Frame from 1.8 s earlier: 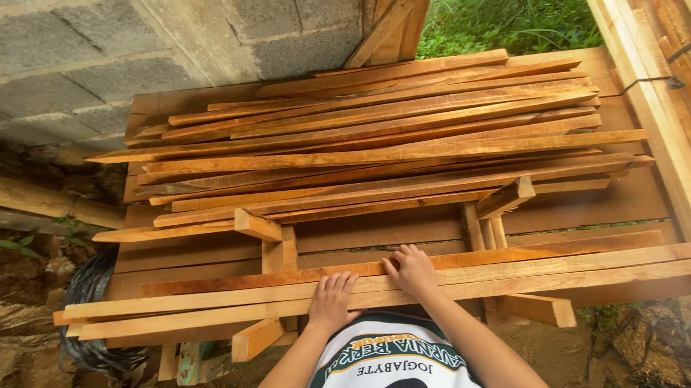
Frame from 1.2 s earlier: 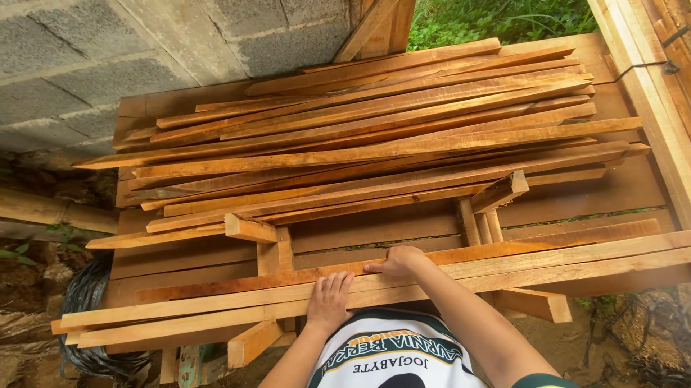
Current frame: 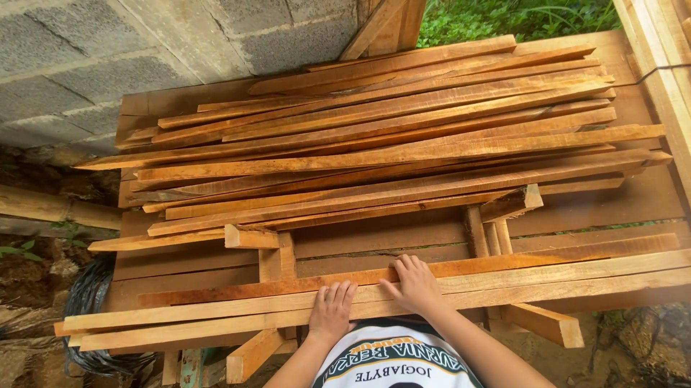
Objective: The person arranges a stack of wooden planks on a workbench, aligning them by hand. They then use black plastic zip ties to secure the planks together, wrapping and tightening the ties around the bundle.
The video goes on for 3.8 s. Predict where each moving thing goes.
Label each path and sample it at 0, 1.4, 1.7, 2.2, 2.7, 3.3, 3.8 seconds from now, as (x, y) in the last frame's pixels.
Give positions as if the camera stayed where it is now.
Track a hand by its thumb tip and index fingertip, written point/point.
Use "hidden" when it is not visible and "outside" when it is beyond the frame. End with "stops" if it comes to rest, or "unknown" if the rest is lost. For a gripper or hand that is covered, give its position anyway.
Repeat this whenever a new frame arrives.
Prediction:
long orange wooden plank: (399, 154) (399, 154) (399, 154) (389, 157) (387, 171) (374, 191) (368, 179)
left hand: (357, 322)/(352, 280) (361, 324)/(355, 285) (372, 290)/(356, 288) (328, 180)/(316, 158) (323, 186)/(319, 173) (333, 200)/(321, 193) (330, 156)/(320, 139)
right hand: (380, 280)/(395, 265) (382, 273)/(389, 272) (393, 253)/(397, 255) (398, 175)/(406, 146) (413, 179)/(415, 160) (386, 201)/(387, 183) (388, 146)/(396, 120)

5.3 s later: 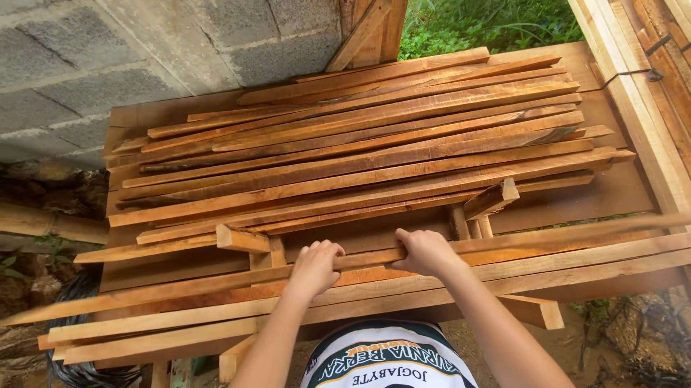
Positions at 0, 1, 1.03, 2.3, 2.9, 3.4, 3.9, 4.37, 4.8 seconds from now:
tapered wooden plank: (362, 260) (364, 272) (363, 271) (365, 271) (363, 274) stops
left hand: (337, 276)/(340, 257) (353, 297)/(344, 271) (353, 297)/(344, 271) (352, 296)/(344, 272) (353, 295)/(344, 267) (352, 293)/(344, 270) (353, 321)/(349, 267) stops
right hand: (391, 271)/(401, 250) (380, 278)/(388, 263) (380, 277)/(387, 263) (387, 278)/(392, 261) (375, 278)/(378, 262) (374, 281)/(377, 266) (378, 319)/(371, 264) stops

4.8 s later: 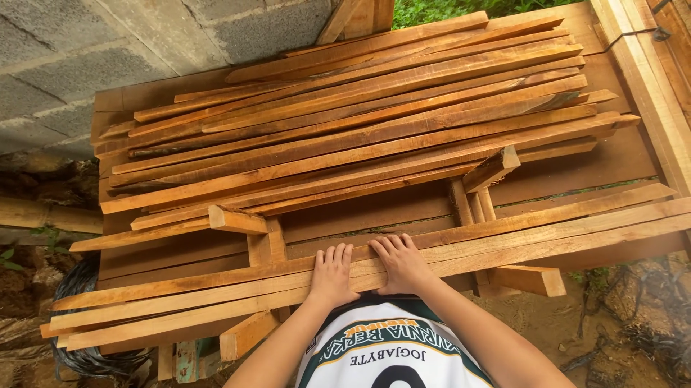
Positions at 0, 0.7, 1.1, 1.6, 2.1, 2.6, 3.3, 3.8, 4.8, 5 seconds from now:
left hand: (355, 298)/(349, 246) (365, 268)/(351, 251) (365, 272)/(349, 248) (392, 266)/(376, 244) (395, 254)/(374, 255) (367, 252)/(351, 246) (358, 294)/(359, 244) (359, 296)/(359, 242) (360, 294)/(366, 252) (362, 295)/(365, 249)
right hand: (381, 293)/(373, 242) (382, 294)/(371, 241) (418, 277)/(419, 288) (438, 255)/(430, 254) (438, 246)/(433, 259) (416, 263)/(415, 285) (401, 287)/(385, 237) (371, 260)/(388, 243) (365, 243)/(383, 244) (371, 246)/(384, 246)

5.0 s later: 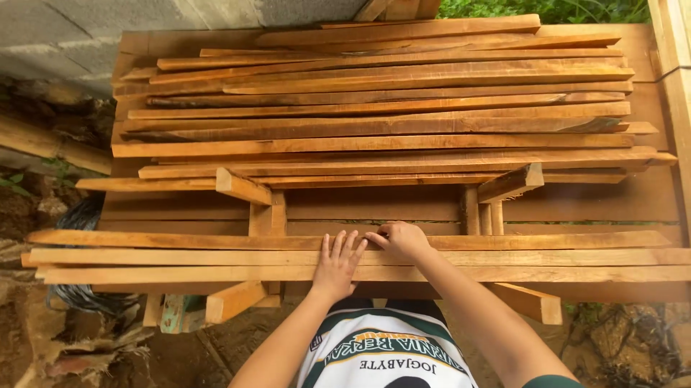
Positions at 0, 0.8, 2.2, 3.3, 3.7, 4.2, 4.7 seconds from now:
pale wooden plank: (373, 258) (373, 258) (495, 267) outside outside stops
pale wooden plank: (378, 274) (378, 274) (406, 276) (399, 271) (411, 272) (389, 273) (389, 273)
left hand: (352, 284)/(364, 240) (460, 272)/(433, 236) (597, 258)/(563, 217) (549, 284)/(547, 232) (546, 286)/(541, 232) (557, 289)/(550, 234) (555, 286)/(552, 233)
right hand: (370, 239)/(383, 241) (534, 274)/(545, 245) outside (648, 268)/(651, 257) outside (677, 248)/(666, 243) (680, 240)/(681, 234)

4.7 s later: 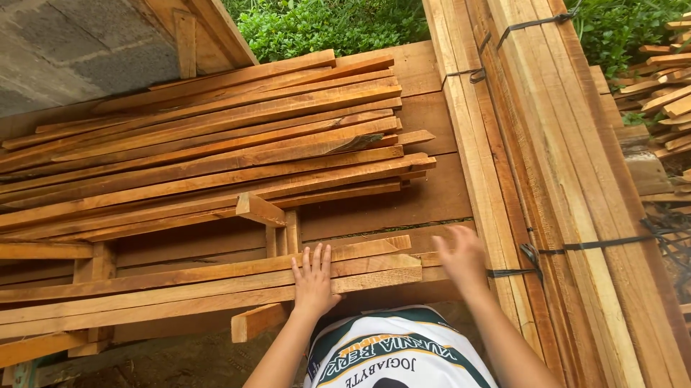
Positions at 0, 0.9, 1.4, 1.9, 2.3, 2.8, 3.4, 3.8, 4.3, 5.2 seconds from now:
reddish-brown wooden plank: hidden hidden hidden hidden hidden hidden (135, 272) (135, 272) (135, 272) (184, 267)
tapered wooden plank: (178, 277) (178, 277) (175, 276) (174, 281) (167, 287) (170, 287) (193, 270) (191, 266) (185, 262) (190, 252)
left hand: (338, 297)/(327, 247) (342, 295)/(321, 247) (340, 296)/(323, 245) (344, 300)/(320, 252) (347, 299)/(318, 251) (351, 300)/(324, 252) (396, 290)/(381, 240) (385, 294)/(374, 242) (371, 293)/(356, 239) (349, 272)/(331, 251)
right hand: (437, 237)/(446, 230) (405, 243)/(421, 236) (381, 240)/(391, 247) (321, 240)/(331, 241) (300, 246)/(315, 254) (311, 249)/(328, 256) (385, 234)/(393, 230) (428, 230)/(445, 226) (409, 229)/(421, 239) (355, 241)/(369, 251)

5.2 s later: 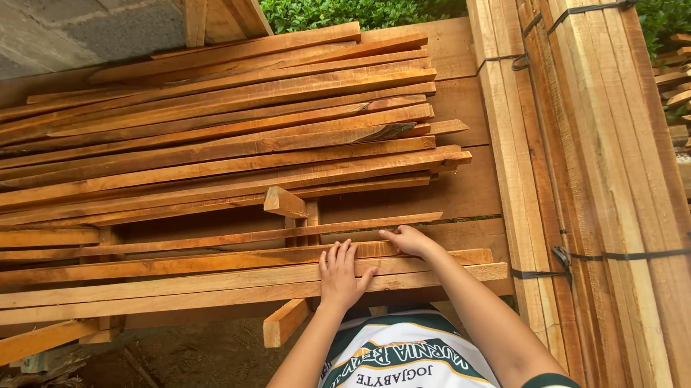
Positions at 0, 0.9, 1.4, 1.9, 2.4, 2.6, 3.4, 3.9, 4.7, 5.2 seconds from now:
reddish-brown wooden plank: (205, 262) (220, 246) (200, 251) (205, 252) (203, 257) (203, 260) (198, 264) (205, 265) (198, 259) (200, 261)
left hand: (376, 270)/(356, 247) (412, 254)/(408, 236) (389, 253)/(379, 238) (387, 250)/(379, 239) (385, 249)/(379, 239) (385, 249)/(377, 239) (373, 250)/(363, 242) stops
right hand: (379, 236)/(392, 245) (456, 227)/(460, 241) (433, 223)/(433, 224) (448, 240)/(458, 254) (482, 248)/(486, 257) (485, 249)/(485, 257) (501, 237)/(497, 252) (470, 233)/(468, 260) (441, 233)/(461, 250) (443, 236)/(459, 238)

